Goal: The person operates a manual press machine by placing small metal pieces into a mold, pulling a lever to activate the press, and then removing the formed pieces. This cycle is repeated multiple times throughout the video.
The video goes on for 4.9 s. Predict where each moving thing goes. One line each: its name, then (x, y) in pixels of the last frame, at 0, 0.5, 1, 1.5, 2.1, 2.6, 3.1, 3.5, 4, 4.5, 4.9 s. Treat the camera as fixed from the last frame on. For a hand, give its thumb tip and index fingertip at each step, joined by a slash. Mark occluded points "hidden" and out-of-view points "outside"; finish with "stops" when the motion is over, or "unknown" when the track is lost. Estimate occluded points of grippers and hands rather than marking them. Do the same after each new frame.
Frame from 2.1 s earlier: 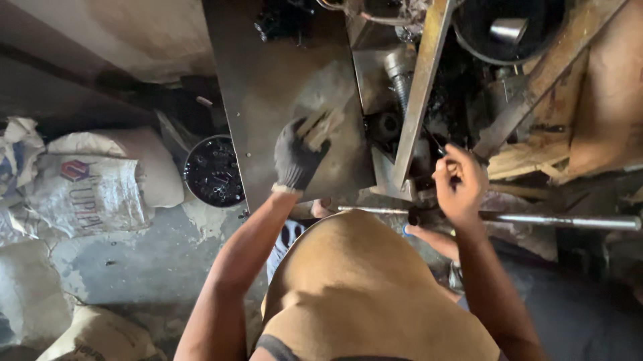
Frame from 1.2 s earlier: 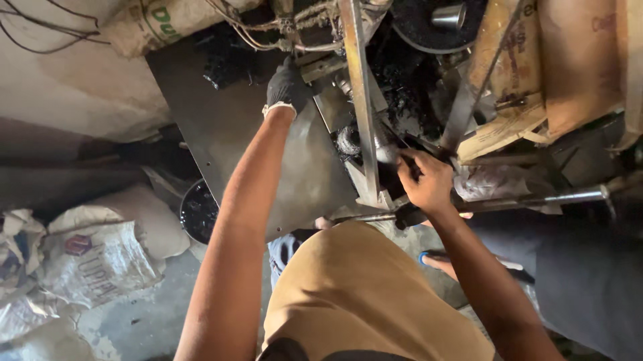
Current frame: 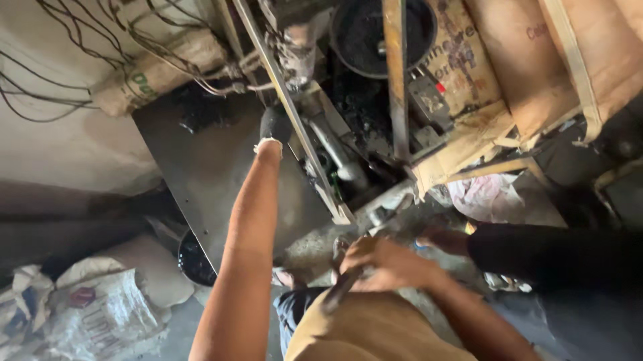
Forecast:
long steel crank bar on screw: (374, 246) (370, 236) (389, 219) (404, 217) (383, 224) (383, 219) (361, 226) (356, 221) (361, 223) (367, 225) (369, 224)
red-tipped switch lever: (440, 87) (440, 87) (440, 87) (440, 87) (440, 87) (440, 87) (440, 87) (421, 82) (416, 76) (422, 78) (420, 79)
left hand: (291, 108)/(290, 104) (214, 230)/(199, 221) (237, 247)/(225, 233) (349, 262)/(348, 235) (306, 278)/(296, 276) (316, 279)/(304, 278) (321, 263)/(318, 265) (321, 266)/(318, 266) (335, 264)/(325, 271) stops
right hand: (360, 288)/(352, 269) (371, 230)/(367, 223) (425, 217)/(418, 212) (521, 132)/(534, 125) (488, 154)/(483, 150) (479, 143)/(470, 142) (482, 126)/(482, 116) (435, 99)/(433, 85) (428, 81)/(422, 75) stops

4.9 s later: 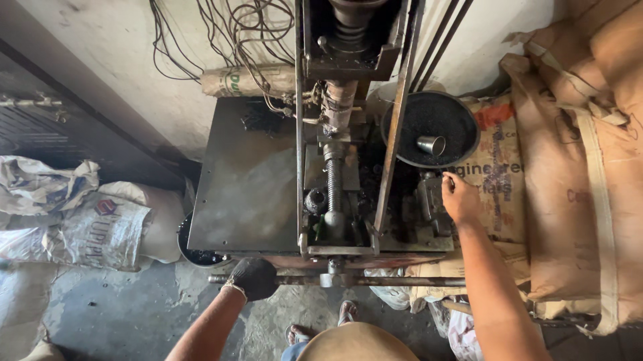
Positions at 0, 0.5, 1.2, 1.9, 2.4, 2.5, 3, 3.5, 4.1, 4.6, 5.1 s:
long steel crank bar on screw: (338, 280) (339, 282) (340, 280) (343, 278) (340, 287) (339, 281) (347, 266) (352, 268) (356, 289) (359, 286) (352, 268)
red-tipped switch lever: (446, 178) (447, 176) (450, 175) (455, 176) (459, 184) (459, 184) (467, 195) stops
left hand: (275, 282)/(266, 284) (277, 283)/(266, 285) (278, 281)/(267, 283) (280, 283)/(270, 284) (281, 278)/(269, 283) (280, 276)/(270, 279) (280, 273)/(272, 271) (271, 274)/(260, 269) (257, 280)/(250, 276) (258, 277)/(251, 271) (256, 264)/(245, 264)
right hand: (445, 177)/(445, 172) (448, 175)/(447, 171) (450, 175)/(448, 170) (456, 176)/(452, 172) (470, 175)/(468, 165) (470, 172)/(467, 164) (463, 215)/(465, 211) (478, 225)/(480, 215) (380, 136)/(379, 132) (486, 71)/(493, 65) (482, 29)/(504, 5)

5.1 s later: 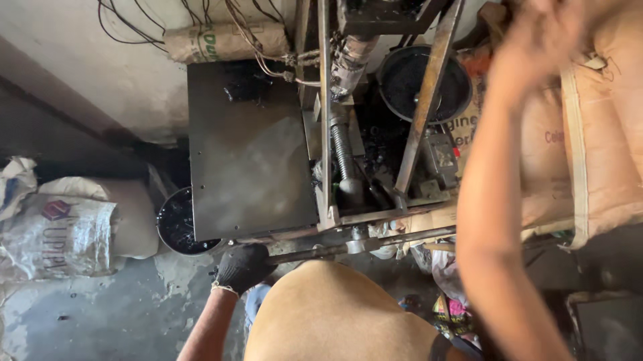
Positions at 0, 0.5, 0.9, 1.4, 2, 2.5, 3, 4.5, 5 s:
rectangular metal mold block: (340, 100) (340, 100) (340, 100) (340, 100) (340, 100) (321, 129) (323, 116) (267, 192) (266, 197)
long steel crank bar on screw: (362, 246) (380, 258) (384, 258) (384, 256) (382, 255) (366, 255) stops
left hand: (276, 262)/(262, 263) (273, 268)/(266, 269) (304, 265)/(303, 253) (252, 232)/(256, 225) (254, 231)/(259, 224) (321, 136)/(310, 115) (314, 110)/(302, 96) (272, 205)/(272, 155) (268, 211)/(270, 166)
right hand: outside (523, 223)/(505, 228) (534, 257)/(514, 266) (287, 255)/(290, 252) (534, 226)/(526, 222) (372, 91)/(375, 95) (360, 109)/(358, 112) (354, 185)/(357, 183) (353, 187)/(355, 181)

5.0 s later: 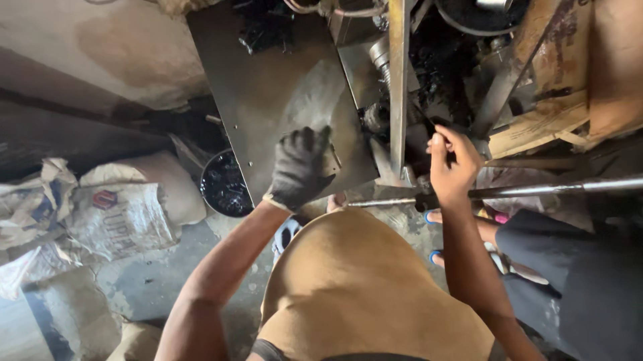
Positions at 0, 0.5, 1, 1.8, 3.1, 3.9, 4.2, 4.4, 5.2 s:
rectangular metal mold block: (320, 160) (281, 175) (278, 177) (283, 176) (311, 142) (360, 45) (354, 49) (359, 37) (379, 33)
long steel crank bar on screw: (442, 198) (442, 198) (442, 198) (442, 198) (442, 198) (442, 198) (442, 198) (442, 198) (458, 190)
left hand: (330, 177)/(324, 129) (296, 198)/(258, 151) (293, 200)/(261, 154) (295, 200)/(260, 155) (320, 155)/(295, 135) (362, 62)/(333, 30) (347, 62)/(343, 57) (358, 45)/(352, 41) (321, 139)/(318, 124)
right hand: (435, 135)/(436, 128) (309, 165)/(308, 162) (314, 161)/(313, 157) (341, 174)/(314, 143) (429, 153)/(435, 138) (430, 139)/(433, 130) (430, 138)/(434, 133) (434, 138)/(437, 137) (521, 195)/(529, 188)

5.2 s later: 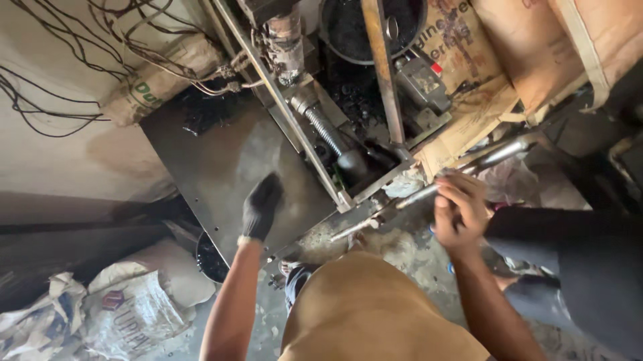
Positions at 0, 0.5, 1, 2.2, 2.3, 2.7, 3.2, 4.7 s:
long steel crank bar on screw: (402, 203) (388, 249) (396, 199) (389, 228) (394, 223) (383, 213) (372, 221) (382, 219)
red-tipped switch lever: (436, 69) (436, 69) (436, 69) (436, 69) (436, 69) (436, 69) (436, 69) (418, 73)
left hand: (277, 190)/(273, 177) (260, 244)/(255, 232) (270, 243)/(269, 231) (318, 277)/(302, 293) (323, 284)/(307, 293) (329, 254)/(321, 255) (331, 259)/(329, 258) (352, 257)/(341, 261)
right hand: (440, 196)/(442, 188) (374, 223)/(372, 218) (471, 173)/(457, 169) (480, 138)/(472, 139) (482, 135)/(470, 136) (478, 126)/(463, 128) (451, 91)/(450, 79) (419, 76)/(415, 72)

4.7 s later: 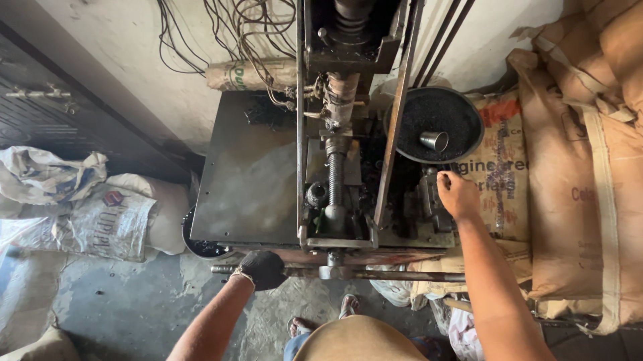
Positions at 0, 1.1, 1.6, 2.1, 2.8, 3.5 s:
long steel crank bar on screw: (337, 273) (337, 271) (339, 271) (341, 275) (341, 260) (342, 259)
red-tipped switch lever: (443, 176) (447, 174) (451, 175) (461, 178) (474, 191) (477, 185)
left hand: (284, 276)/(275, 274) (284, 273)/(275, 272) (286, 275)/(276, 273) (286, 276)/(276, 274) (288, 261)/(281, 259) (290, 263)/(283, 260)
right hand: (440, 177)/(440, 173) (444, 174)/(443, 169) (447, 176)/(446, 171) (459, 173)/(456, 169) (456, 199)/(468, 199) (476, 220)/(474, 211)

